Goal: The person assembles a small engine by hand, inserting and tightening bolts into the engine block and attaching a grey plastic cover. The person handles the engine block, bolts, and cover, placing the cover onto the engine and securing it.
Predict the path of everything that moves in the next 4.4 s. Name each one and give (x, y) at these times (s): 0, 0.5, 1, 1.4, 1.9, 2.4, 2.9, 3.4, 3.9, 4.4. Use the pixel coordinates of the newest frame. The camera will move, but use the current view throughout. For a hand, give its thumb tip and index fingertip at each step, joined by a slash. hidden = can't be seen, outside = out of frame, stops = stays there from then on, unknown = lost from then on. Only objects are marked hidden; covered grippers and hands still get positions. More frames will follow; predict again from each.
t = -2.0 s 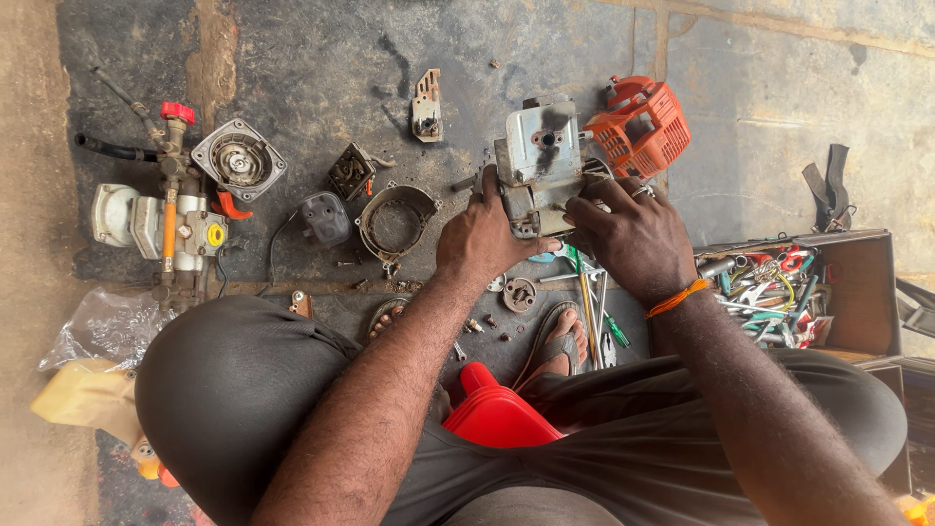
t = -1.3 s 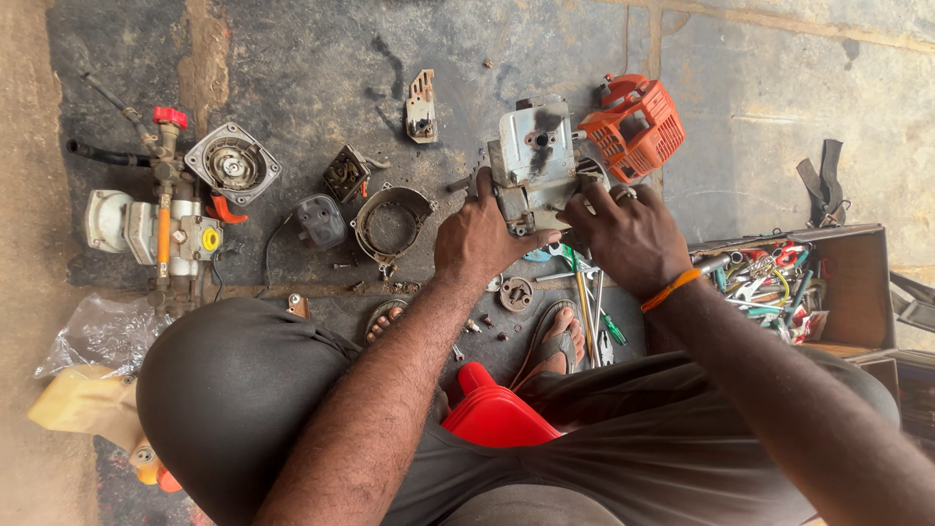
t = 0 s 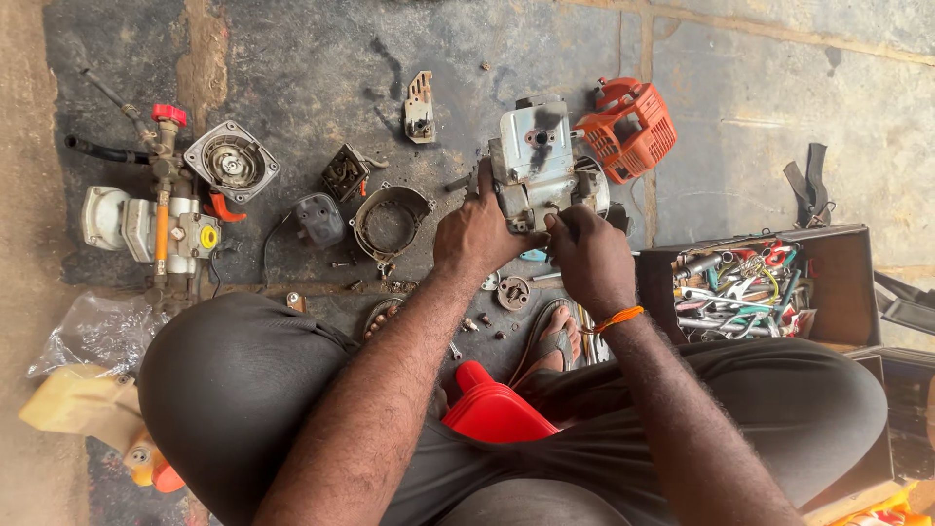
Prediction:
right hand: (548, 218)/(558, 230) (553, 235)/(554, 227) (576, 208)/(587, 203) (565, 218)/(576, 209) (560, 238)/(570, 211) (561, 237)/(575, 210) (573, 229)/(564, 211) (562, 229)/(560, 210) (567, 239)/(565, 202) (566, 235)/(567, 198)

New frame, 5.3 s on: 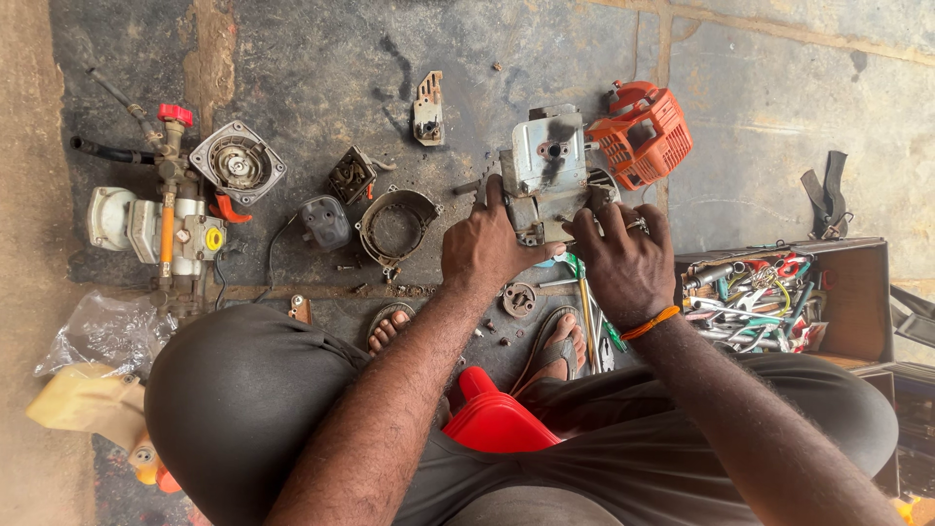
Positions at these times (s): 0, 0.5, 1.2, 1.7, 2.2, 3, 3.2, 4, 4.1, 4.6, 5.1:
small metal hex key: (564, 221) hidden hidden hidden (600, 231) hidden hidden (565, 221) stops
left hand: (564, 253)/(487, 180) (563, 254)/(487, 181) (547, 245)/(491, 201) (548, 239)/(489, 189) (561, 253)/(486, 178) (558, 244)/(486, 176) (563, 250)/(492, 183) (543, 252)/(460, 149) (547, 237)/(479, 110) (552, 249)/(497, 116) (557, 258)/(498, 179)
right hand: (581, 239)/(585, 217) (567, 232)/(588, 237) (552, 220)/(536, 261) (552, 212)/(549, 230) (602, 215)/(604, 215) (576, 234)/(579, 223) (578, 231)/(579, 223) (560, 228)/(580, 225) (562, 231)/(584, 227) (562, 229)/(580, 235) (572, 232)/(595, 236)

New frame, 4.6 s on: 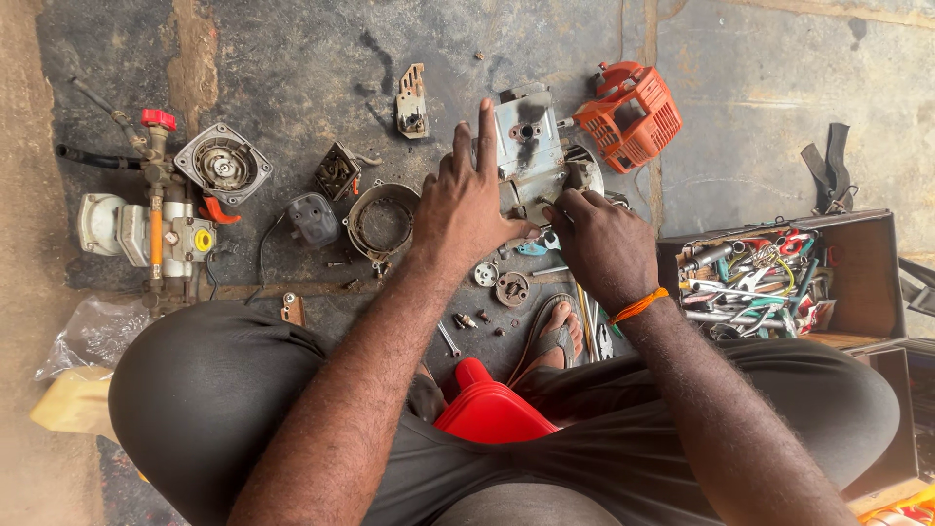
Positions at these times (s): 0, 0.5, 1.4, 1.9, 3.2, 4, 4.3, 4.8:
left hand: (539, 235)/(475, 103) (546, 244)/(483, 168) (548, 239)/(479, 174) (546, 242)/(481, 178) (544, 246)/(479, 171) stops
right hand: (547, 213)/(566, 219) (558, 217)/(582, 220) (544, 210)/(547, 238) (548, 204)/(546, 221) (562, 230)/(562, 197) (560, 217)/(570, 185) (562, 226)/(581, 176) (562, 214)/(594, 220)

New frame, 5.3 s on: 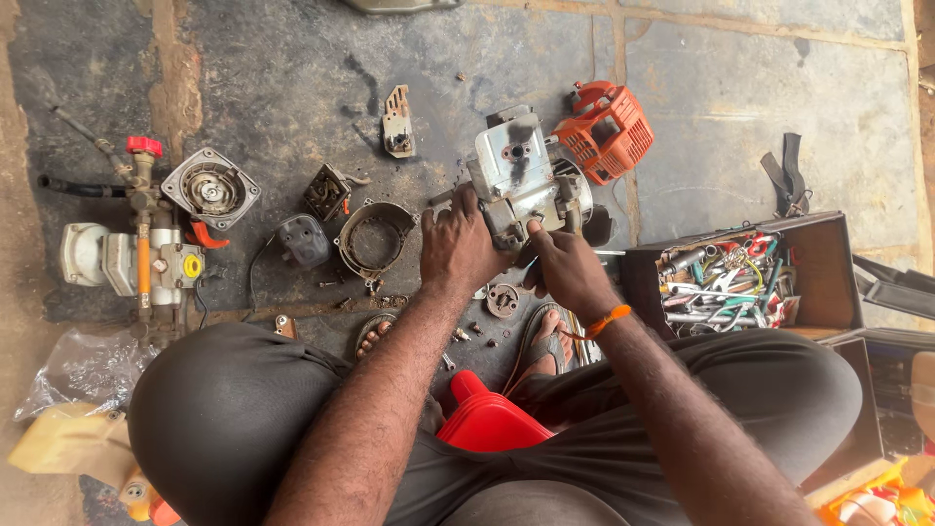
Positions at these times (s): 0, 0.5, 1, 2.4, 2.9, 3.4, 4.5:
small metal hex key: (536, 237) (532, 248) (532, 246) (543, 212) stops
right hand: (537, 221)/(527, 264) (535, 228)/(542, 237) (541, 224)/(535, 230) (557, 220)/(554, 209) (558, 218)/(559, 210) (556, 235)/(557, 220) (553, 230)/(555, 216)

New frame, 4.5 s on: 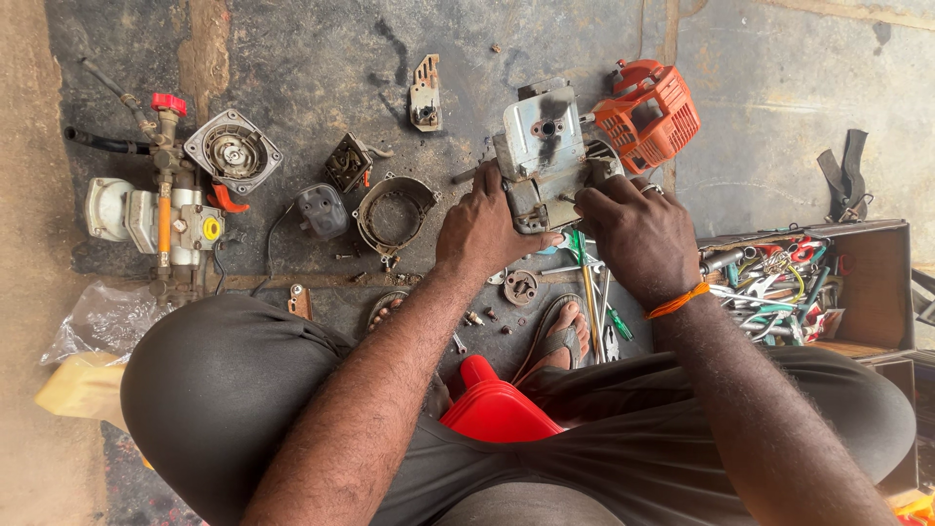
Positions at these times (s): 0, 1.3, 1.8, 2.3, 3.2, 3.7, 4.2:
small metal hex key: (570, 200) (575, 201) (566, 209) (558, 218) hidden hidden hidden
right hand: (579, 217)/(583, 203) (583, 216)/(607, 186) (568, 191)/(540, 232) (563, 197)/(567, 212) (570, 206)/(576, 198) stops

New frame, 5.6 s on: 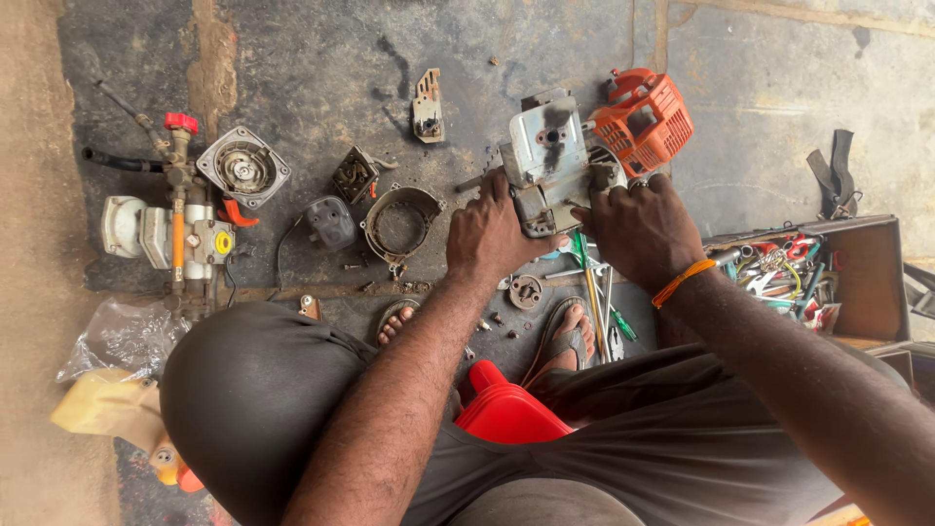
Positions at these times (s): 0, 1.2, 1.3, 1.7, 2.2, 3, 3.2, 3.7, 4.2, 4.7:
small metal hex key: (574, 205) (552, 233) (550, 234) (554, 242) (588, 191) (570, 199) (571, 200) (568, 201) (575, 201) (573, 206)
left hand: (564, 243)/(497, 178) (553, 222)/(493, 167) (552, 221)/(492, 166) (550, 230)/(485, 169) (558, 234)/(490, 170) (562, 235)/(489, 168) (563, 235)/(492, 169) (567, 239)/(492, 171) (571, 234)/(500, 168) (569, 226)/(501, 179)
right hand: (580, 216)/(611, 210) (555, 213)/(557, 222) (555, 218)/(558, 224) (554, 223)/(552, 226) (594, 207)/(595, 198) (590, 211)/(584, 196) (588, 213)/(582, 198) (578, 216)/(595, 202) (591, 219)/(600, 177) (580, 214)/(602, 183)

